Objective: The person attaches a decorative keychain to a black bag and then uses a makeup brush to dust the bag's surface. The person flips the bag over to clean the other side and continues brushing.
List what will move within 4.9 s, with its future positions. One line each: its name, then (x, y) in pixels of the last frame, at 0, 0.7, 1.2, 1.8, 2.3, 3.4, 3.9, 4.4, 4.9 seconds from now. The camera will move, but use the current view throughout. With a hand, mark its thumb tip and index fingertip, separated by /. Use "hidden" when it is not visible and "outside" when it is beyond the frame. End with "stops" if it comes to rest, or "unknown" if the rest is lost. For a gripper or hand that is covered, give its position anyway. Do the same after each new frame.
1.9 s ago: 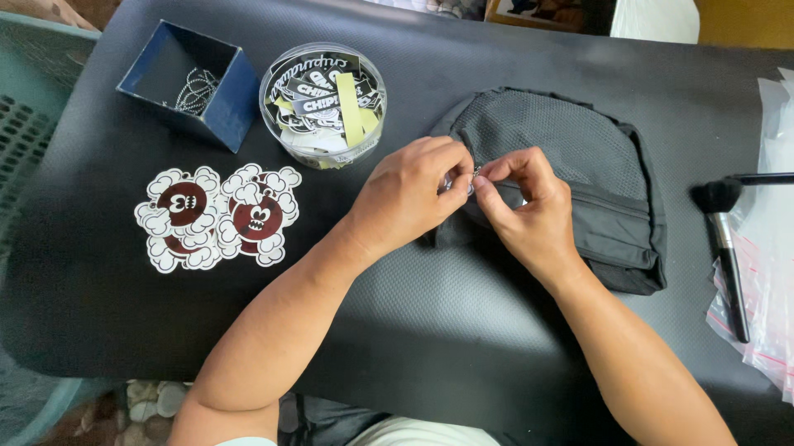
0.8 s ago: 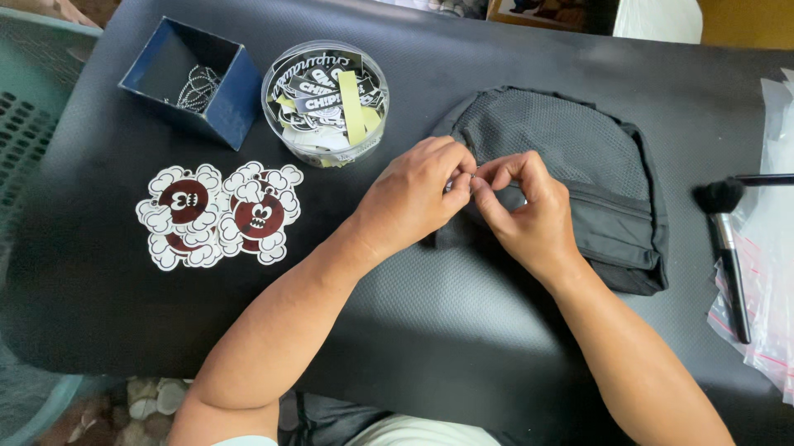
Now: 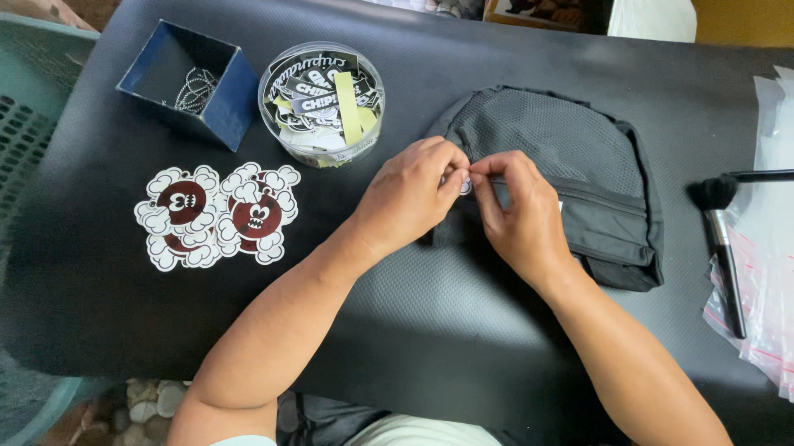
left hand: (463, 172)/(455, 177) (465, 177)/(456, 179) (467, 171)/(462, 177) (466, 184)/(461, 184) (472, 183)/(462, 186) (467, 176)/(470, 178) (472, 178)/(468, 161) (476, 170)/(478, 174) (481, 166)/(474, 179)

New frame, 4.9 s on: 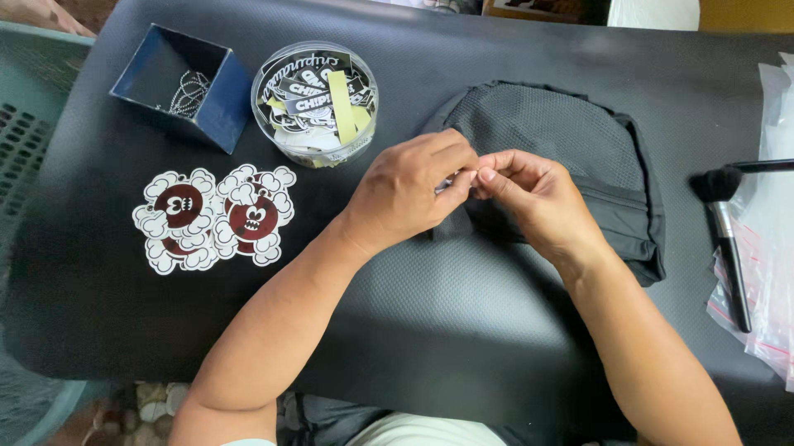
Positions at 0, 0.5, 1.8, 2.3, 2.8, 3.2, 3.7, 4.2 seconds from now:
red and white cartoon keychain: (449, 183) (446, 181) (451, 179) (450, 180) (449, 183) (443, 183) (444, 183) (431, 177)
left hand: (473, 165)/(466, 177) (470, 172)/(461, 177) (458, 168)/(453, 166) (457, 170)/(453, 168) (455, 174)/(450, 172) (456, 178)/(450, 173) (454, 182)/(452, 178) (429, 171)/(420, 151)
right hand: (474, 171)/(471, 168) (475, 175)/(480, 158) (479, 172)/(485, 159) (483, 170)/(489, 158) (482, 169)/(483, 158) (454, 197)/(467, 164) (460, 198)/(464, 169) (467, 180)/(460, 160)

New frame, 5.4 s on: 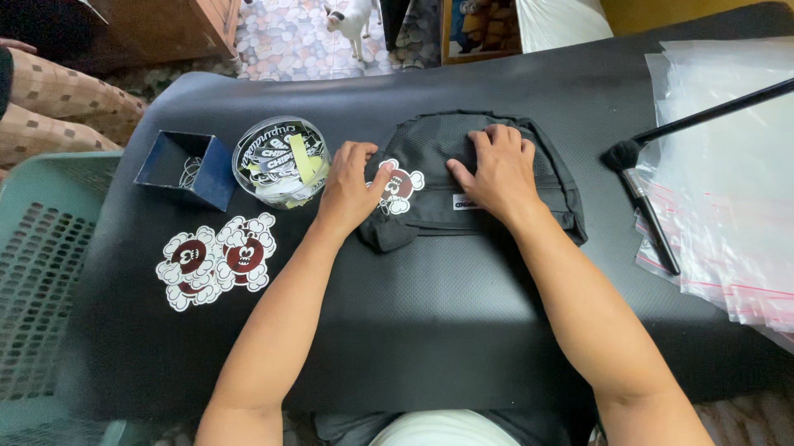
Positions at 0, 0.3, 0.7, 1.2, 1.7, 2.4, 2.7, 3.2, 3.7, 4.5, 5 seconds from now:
black fabric bag: (471, 181) (471, 181) (471, 181) (471, 181) (471, 181) (453, 176) (465, 178) (455, 177) (454, 175) (455, 179) (461, 179)
black makeup brush: (644, 204) (644, 204) (644, 204) (644, 204) (633, 193) (537, 123) (495, 88) (439, 170) (440, 152) (466, 130) (520, 91)
left hand: (390, 167)/(374, 151) (394, 164)/(376, 148) (399, 160)/(379, 148) (415, 176)/(408, 144) (416, 161)/(396, 135) (397, 142)/(394, 123) (391, 145)/(391, 132) (394, 140)/(393, 135) (391, 137)/(391, 133) (389, 141)/(399, 134) (419, 146)/(418, 130)
right hand: (453, 165)/(473, 138) (457, 158)/(473, 139) (470, 154)/(474, 143) (475, 146)/(477, 137) (634, 209)/(665, 193) (573, 145)/(584, 131) (534, 73)/(533, 76) (466, 152)/(460, 160) (472, 139)/(466, 145) (489, 120)/(484, 128) (540, 84)/(535, 90)

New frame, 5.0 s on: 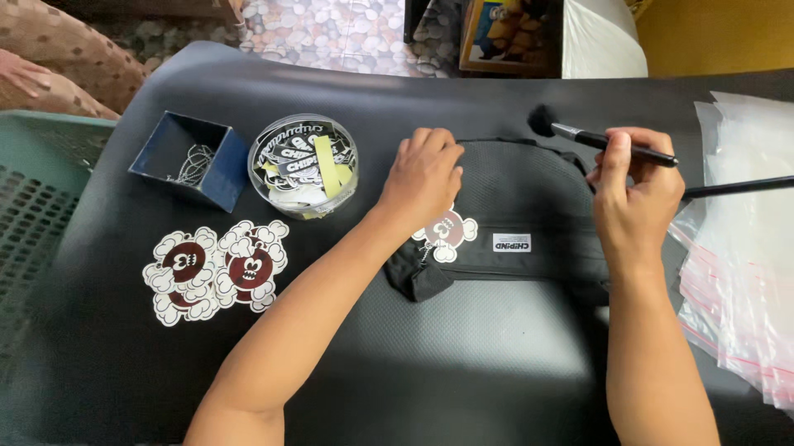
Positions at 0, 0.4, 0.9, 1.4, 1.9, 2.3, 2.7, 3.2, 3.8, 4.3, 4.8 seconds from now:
black makeup brush: (600, 140) (625, 133) (595, 143) (554, 159) (595, 143) (614, 152) (727, 158) (762, 168) (684, 175) (722, 182) (694, 172)
left hand: (458, 171)/(460, 154) (485, 175)/(476, 172) (486, 183)/(483, 165) (482, 185)/(479, 172) (482, 186)/(479, 171) (481, 187)/(477, 168) (531, 170)/(533, 169) (563, 185)/(577, 178) (572, 185)/(589, 183) (600, 192)/(579, 177) (580, 171)/(576, 180)
right hand: (623, 135)/(612, 139) (630, 138)/(634, 133) (602, 140)/(608, 139) (557, 163)/(560, 156) (599, 148)/(602, 139) (616, 146)/(621, 151) (738, 141)/(732, 151) (773, 145)/(761, 155) (665, 163)/(667, 177) (702, 160)/(698, 175) (678, 151)/(679, 170)

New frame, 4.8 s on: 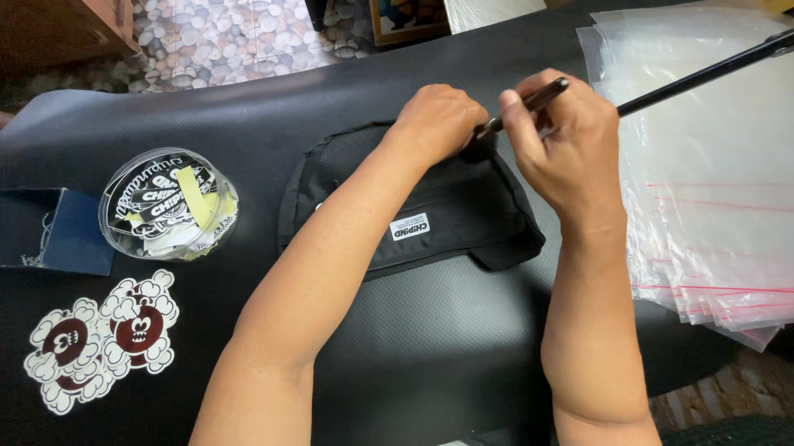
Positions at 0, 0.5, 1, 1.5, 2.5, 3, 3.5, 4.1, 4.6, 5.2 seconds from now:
black fabric bag: (407, 202) (405, 202) (412, 204) (406, 206) (400, 206) (395, 203) stops
black makeup brush: (515, 115) (528, 125) (462, 119) (485, 110) (381, 137) (393, 137) (461, 136) (446, 191) (409, 249) (385, 242)
left hand: (466, 128)/(465, 139) (453, 123)/(448, 118) (416, 117)/(415, 123) (362, 136)/(358, 132) (293, 192)/(284, 161) (291, 188)/(289, 154) (296, 184)/(290, 149) (297, 186)/(292, 151) (311, 209)/(294, 166) (316, 210)/(299, 161)
right hand: (511, 93)/(521, 112) (521, 105)/(526, 122) (457, 119)/(453, 115) (491, 89)/(490, 104) (381, 147)/(378, 137) (393, 136)/(392, 133) (465, 112)/(469, 129) (439, 183)/(448, 183) (425, 259)/(418, 246) (389, 258)/(382, 244)

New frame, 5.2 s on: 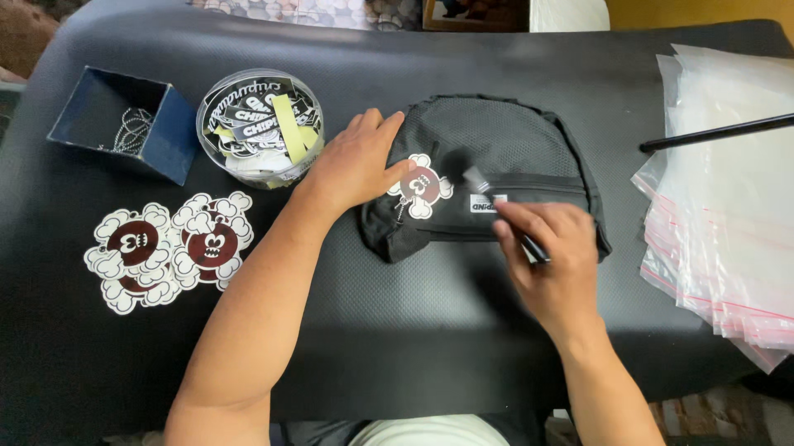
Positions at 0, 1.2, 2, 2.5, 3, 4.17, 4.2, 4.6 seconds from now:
black makeup brush: (499, 207) (573, 229) (554, 215) (627, 235) (473, 217) (666, 220) (655, 218) (615, 195)
left hand: (407, 167)/(399, 117) (439, 222)/(428, 171) (425, 200)/(427, 141) (415, 178)/(416, 134) (390, 158)/(395, 144) (422, 181)/(404, 158) (423, 182)/(407, 158) (448, 268)/(447, 211)
right hand: (497, 223)/(497, 208) (584, 246)/(580, 231) (565, 228)/(561, 218) (634, 248)/(634, 233) (488, 227)/(480, 208) (634, 245)/(631, 229) (623, 245)/(620, 233) (591, 273)/(590, 232)

